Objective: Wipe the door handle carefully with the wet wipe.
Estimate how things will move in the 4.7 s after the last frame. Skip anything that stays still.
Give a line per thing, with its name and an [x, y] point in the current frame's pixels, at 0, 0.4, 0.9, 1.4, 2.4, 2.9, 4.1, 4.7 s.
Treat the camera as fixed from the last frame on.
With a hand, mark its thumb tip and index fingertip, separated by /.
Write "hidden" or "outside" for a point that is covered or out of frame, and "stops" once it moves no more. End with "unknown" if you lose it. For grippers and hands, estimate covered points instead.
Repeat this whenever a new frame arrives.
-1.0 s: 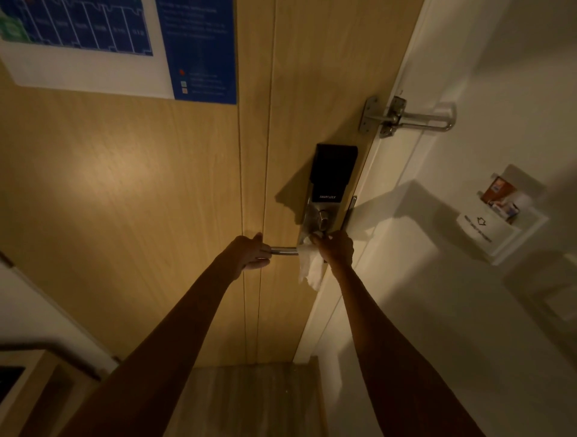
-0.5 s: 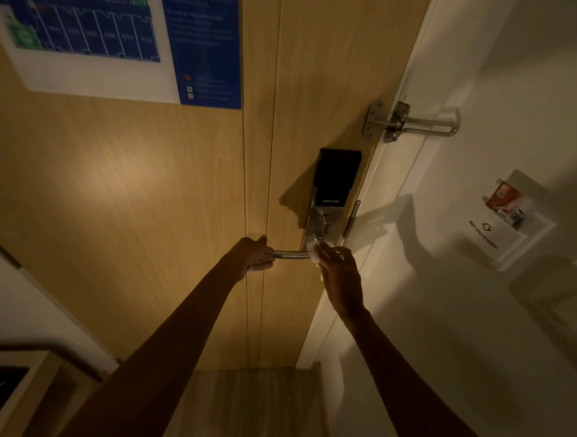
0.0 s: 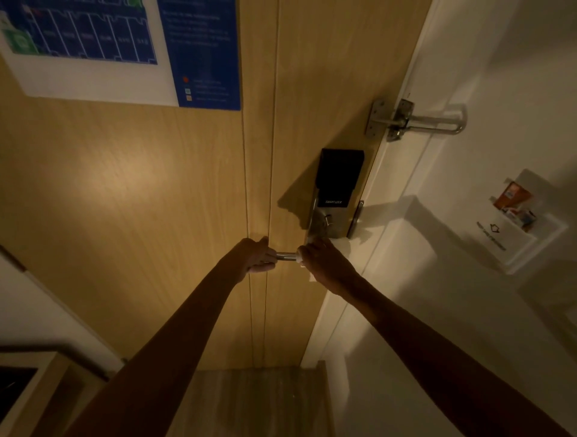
white wet wipe: [308, 263] [313, 253] [310, 261] [321, 259] [302, 260] [310, 257] [286, 260] [282, 257]
right hand: [305, 268]/[305, 256] [322, 266]/[312, 250] [307, 261]/[307, 252] [337, 266]/[344, 264] [299, 251]/[310, 254] [305, 259]/[325, 245] [284, 257]/[286, 250] [281, 264]/[282, 254]

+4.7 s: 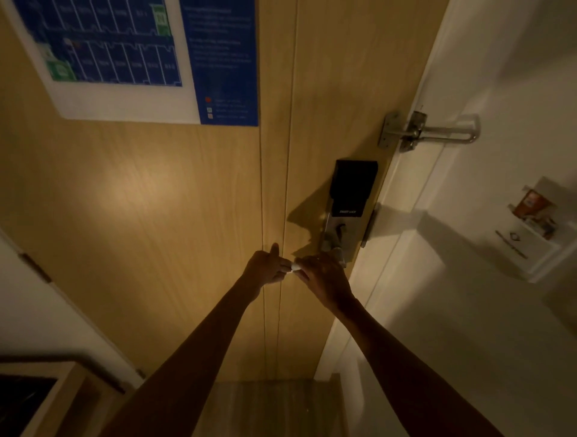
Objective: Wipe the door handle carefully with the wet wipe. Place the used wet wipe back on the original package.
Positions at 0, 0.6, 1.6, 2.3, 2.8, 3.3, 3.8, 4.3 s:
white wet wipe: [297, 267] [298, 266] [327, 265] [340, 265] [299, 323] [205, 385] [36, 418] outside
left hand: [276, 243]/[290, 266] [272, 244]/[289, 263] [272, 246]/[289, 265] [289, 268]/[292, 280] [277, 346]/[266, 323] [178, 402]/[167, 380] outside outside
right hand: [296, 274]/[297, 264] [297, 272]/[299, 262] [329, 273]/[329, 257] [348, 276]/[347, 267] [306, 304]/[306, 304] [204, 361]/[209, 364] [32, 407]/[40, 402] outside

